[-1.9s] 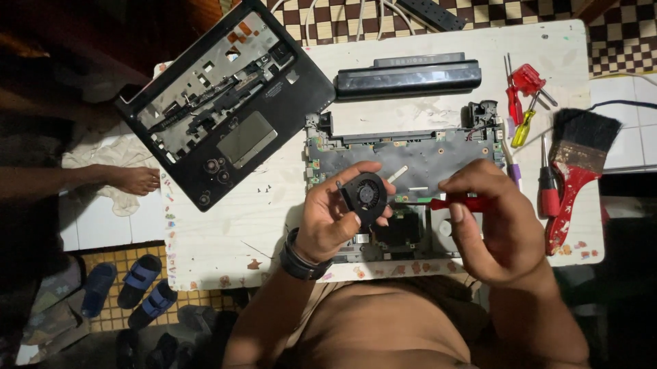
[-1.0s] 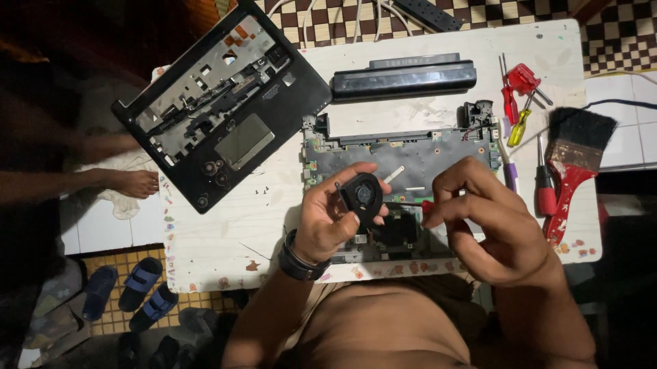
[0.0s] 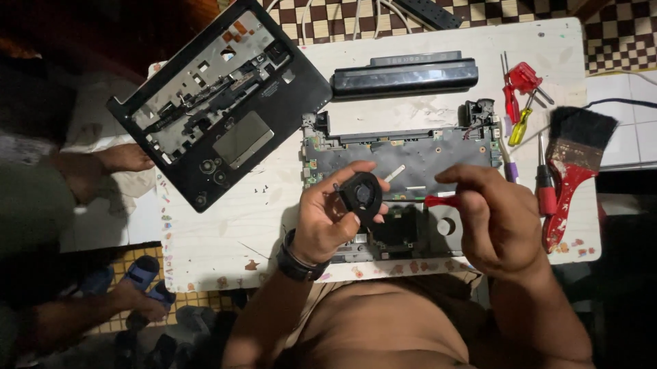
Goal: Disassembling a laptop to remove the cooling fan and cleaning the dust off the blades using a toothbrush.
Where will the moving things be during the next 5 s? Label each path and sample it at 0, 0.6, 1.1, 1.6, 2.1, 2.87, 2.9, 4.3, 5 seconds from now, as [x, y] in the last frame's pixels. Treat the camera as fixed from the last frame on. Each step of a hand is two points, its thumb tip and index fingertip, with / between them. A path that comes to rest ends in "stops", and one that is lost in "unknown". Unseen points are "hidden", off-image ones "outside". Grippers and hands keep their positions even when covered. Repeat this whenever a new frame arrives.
black cooling fan body with blades: [362, 195] [364, 194] [362, 193] [364, 193] [359, 192] [360, 192] [360, 192] [359, 214] [355, 209]
black fan cover plate: [363, 198] [365, 197] [363, 196] [365, 196] [360, 195] [361, 195] [362, 195] [362, 216] [357, 211]
red-handled screwdriver: [439, 201] [441, 203] [443, 201] [440, 200] [439, 198] [440, 201] [440, 201] [450, 234] [439, 231]
left hand: [360, 217]/[372, 168] [363, 218]/[374, 168] [362, 217]/[373, 166] [361, 217]/[374, 167] [357, 217]/[369, 164] [358, 217]/[369, 165] [358, 217]/[370, 165] [358, 242]/[369, 182] [352, 238]/[363, 177]
right hand: [473, 196]/[444, 178] [467, 199]/[452, 187] [455, 204]/[451, 195] [452, 201]/[454, 188] [456, 200]/[459, 189] [447, 206]/[445, 200] [446, 206]/[444, 200] [472, 247]/[468, 230] [474, 233]/[465, 218]

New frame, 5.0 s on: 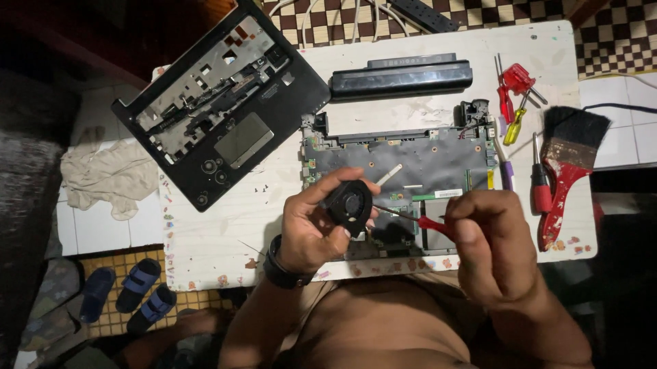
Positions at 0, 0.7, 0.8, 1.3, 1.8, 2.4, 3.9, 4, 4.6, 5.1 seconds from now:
red-handled screwdriver: [433, 224] [439, 224] [440, 226] [435, 228] [439, 216] [436, 216] [433, 221] [429, 215] [435, 210] [437, 214]
left hand: [348, 231]/[360, 174] [355, 227]/[366, 178] [357, 229]/[367, 179] [355, 227]/[363, 177] [354, 226]/[365, 178] [353, 227]/[361, 176] [356, 224]/[364, 176] [346, 222]/[355, 171] stops
right hand: [467, 226]/[459, 212] [459, 229]/[474, 216] [454, 237]/[468, 222] [453, 240]/[461, 218] [451, 220]/[465, 210] [459, 223]/[465, 203] [460, 227]/[456, 210] [443, 225]/[449, 213] [450, 218]/[469, 199] [454, 219]/[469, 203]

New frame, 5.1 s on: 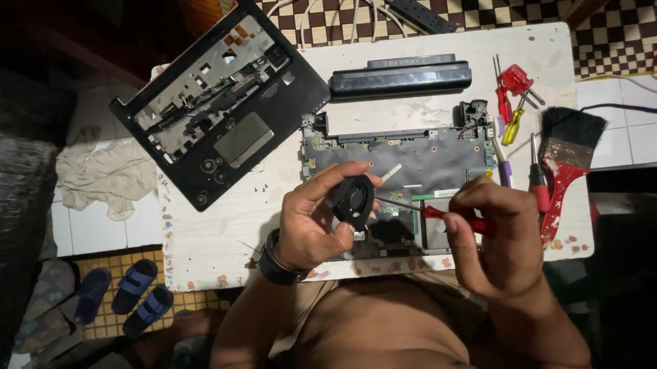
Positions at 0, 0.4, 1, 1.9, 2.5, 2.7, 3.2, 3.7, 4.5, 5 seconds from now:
black cooling fan body with blades: [355, 199] [357, 200] [358, 204] [361, 205] [371, 207] [384, 216] [393, 220] [390, 220] [395, 212] [397, 202]
black fan cover plate: [357, 201] [359, 202] [360, 206] [363, 207] [373, 211] [386, 219] [396, 222] [395, 222] [400, 212] [405, 203]
red-handled screwdriver: [436, 213] [438, 213] [445, 216] [446, 216] [465, 230] hidden hidden hidden hidden hidden
left hand: [351, 221]/[364, 169] [354, 221]/[365, 170] [357, 227]/[366, 173] [359, 229]/[368, 174] [362, 235]/[382, 177] [382, 242]/[393, 185] [391, 240]/[395, 181] [404, 253]/[391, 181] [390, 243]/[386, 175] [397, 223]/[398, 217]
right hand: [454, 218]/[468, 202] [441, 221]/[466, 209] [498, 225]/[478, 197] [488, 231]/[499, 231] [485, 220]/[464, 210] [437, 238]/[416, 216] [425, 230]/[420, 217] [421, 239]/[418, 224] [418, 226]/[419, 215] [407, 227]/[416, 214]

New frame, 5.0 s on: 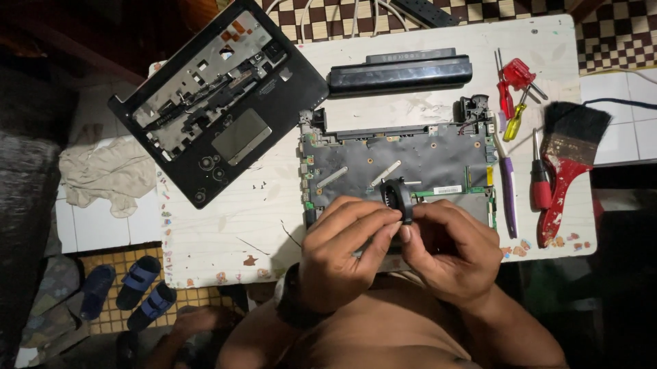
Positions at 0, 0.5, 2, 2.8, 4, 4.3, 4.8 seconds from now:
black cooling fan body with blades: [394, 200] [390, 199] [387, 198] [405, 187] stops
left hand: [393, 221]/[395, 215] [394, 227]/[392, 221] [387, 225]/[389, 226] [306, 200]/[311, 200] [256, 204]/[256, 205] stops
right hand: [405, 225]/[414, 212] [399, 230]/[410, 213] [393, 227]/[405, 216] [409, 207]/[419, 204] [417, 208]/[429, 199] stops

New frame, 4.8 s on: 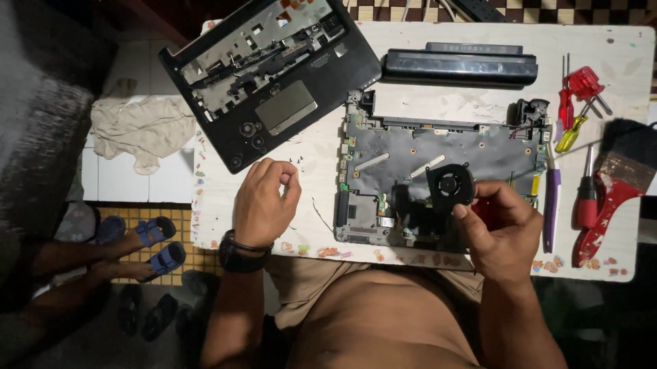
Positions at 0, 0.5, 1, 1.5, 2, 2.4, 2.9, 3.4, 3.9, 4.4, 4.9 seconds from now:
black cooling fan body with blades: [449, 186] [445, 186] [431, 202] [437, 199] [455, 193] [458, 190] [449, 178] [447, 173] [451, 174] [454, 174] [466, 158]
black fan cover plate: [450, 188] [446, 188] [430, 204] [435, 201] [453, 196] [455, 194] [446, 182] [444, 177] [446, 176] [444, 163] [430, 136]
red-handled screwdriver: hidden hidden [480, 218] [490, 214] [508, 197] [512, 176] hidden hidden hidden hidden hidden
left hand: [292, 178]/[291, 180] [305, 180]/[299, 171] [441, 235]/[436, 176] [441, 230]/[439, 179] [451, 232]/[455, 164] [451, 215]/[468, 164] [442, 199]/[453, 155] [439, 192]/[450, 154] [442, 195]/[448, 159] [440, 187]/[447, 135] [427, 161]/[430, 114]
right hand: [459, 205]/[468, 195] [456, 205]/[463, 197] [443, 224]/[446, 212] [451, 221]/[444, 211] [472, 210]/[465, 204] [480, 191]/[462, 197] [477, 183]/[458, 172] [445, 194]/[456, 152] [449, 195]/[461, 151] [451, 191]/[469, 149] [459, 179]/[486, 144]

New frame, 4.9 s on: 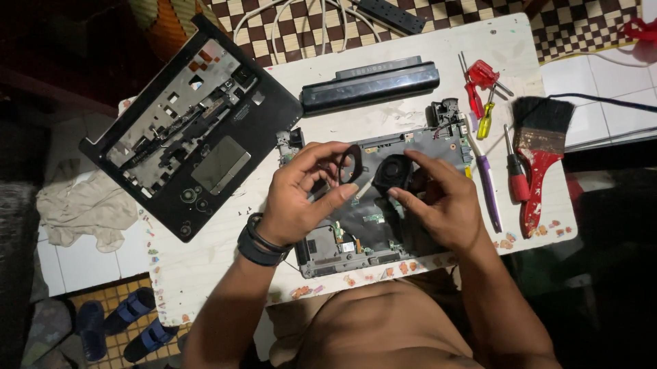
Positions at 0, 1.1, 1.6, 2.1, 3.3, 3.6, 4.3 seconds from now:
black fan cover plate: [350, 165] [338, 165] [329, 161] [326, 163] [340, 178] [344, 170] [341, 176]
red-handled screwdriver: hidden [498, 145] [497, 147] [489, 172] stops
purple and white toothbrush: [487, 177] [487, 177] [487, 177] [480, 166] [392, 185] [385, 194] [393, 181]
left hand: [353, 190]/[345, 145] [325, 175]/[349, 149] [313, 165]/[345, 146] [308, 166]/[343, 135] [317, 160]/[365, 164] [319, 159]/[361, 170] [318, 159]/[360, 159]
right hand: [396, 190]/[409, 153] [479, 152]/[481, 124] [488, 153]/[509, 124] [481, 178]/[496, 181] [411, 205]/[402, 197] [401, 218]/[395, 204] [409, 203]/[403, 193]

